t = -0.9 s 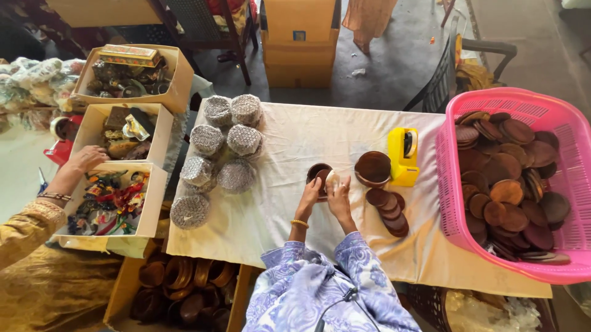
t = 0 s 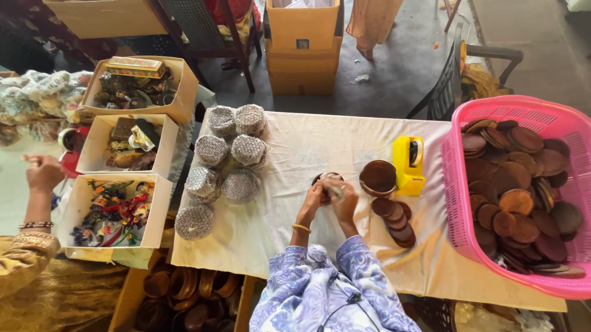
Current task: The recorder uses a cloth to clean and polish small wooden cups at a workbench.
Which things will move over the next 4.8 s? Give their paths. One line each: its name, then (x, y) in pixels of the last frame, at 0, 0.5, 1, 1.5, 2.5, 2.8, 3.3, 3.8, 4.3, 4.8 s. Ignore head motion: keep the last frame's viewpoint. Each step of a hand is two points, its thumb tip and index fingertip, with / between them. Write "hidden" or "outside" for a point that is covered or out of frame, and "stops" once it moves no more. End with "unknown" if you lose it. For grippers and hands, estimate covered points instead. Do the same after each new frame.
small white cloth: (331, 187) (328, 182) (329, 178) (326, 177) (333, 191) (342, 193) (319, 186) (327, 184) (339, 195) (327, 188)
round dark wooden disc: (324, 191) (321, 177) (321, 184) (318, 185) (330, 204) (332, 205) (322, 198) (325, 197) (330, 190) (324, 197)
left hand: (320, 180)/(330, 182) (314, 177)/(324, 178) (314, 177)/(325, 182) (319, 178)/(324, 195) (339, 200)/(333, 207) (340, 218)/(341, 211) (324, 201)/(329, 197) (324, 200)/(327, 195) (329, 199)/(330, 188) (321, 197)/(323, 190)
right hand: (331, 186)/(332, 178) (327, 191)/(328, 177) (329, 191)/(329, 174) (325, 189)/(327, 173) (335, 188)/(335, 185) (345, 189)/(338, 183) (322, 198)/(314, 186) (328, 193)/(323, 181) (340, 188)/(340, 181) (330, 193)/(328, 183)

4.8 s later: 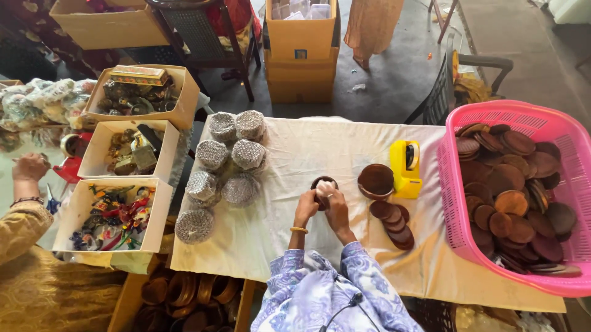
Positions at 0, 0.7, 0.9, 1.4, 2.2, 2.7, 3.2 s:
small white cloth: (324, 188) (332, 187) (323, 188) (342, 190) (335, 183) (327, 184) (340, 192)
round dark wooden disc: (321, 198) (326, 197) (322, 200) (331, 192) (329, 189) (327, 193) (331, 186)
left hand: (319, 199)/(321, 191) (325, 198)/(326, 194) (321, 199)/(322, 196) (331, 195)/(327, 193) (327, 196)/(327, 189) (324, 195)/(323, 192) (327, 192)/(328, 183)
right hand: (327, 194)/(325, 184) (330, 192)/(327, 182) (326, 196)/(321, 184) (341, 185)/(342, 182) (337, 187)/(336, 181) stops

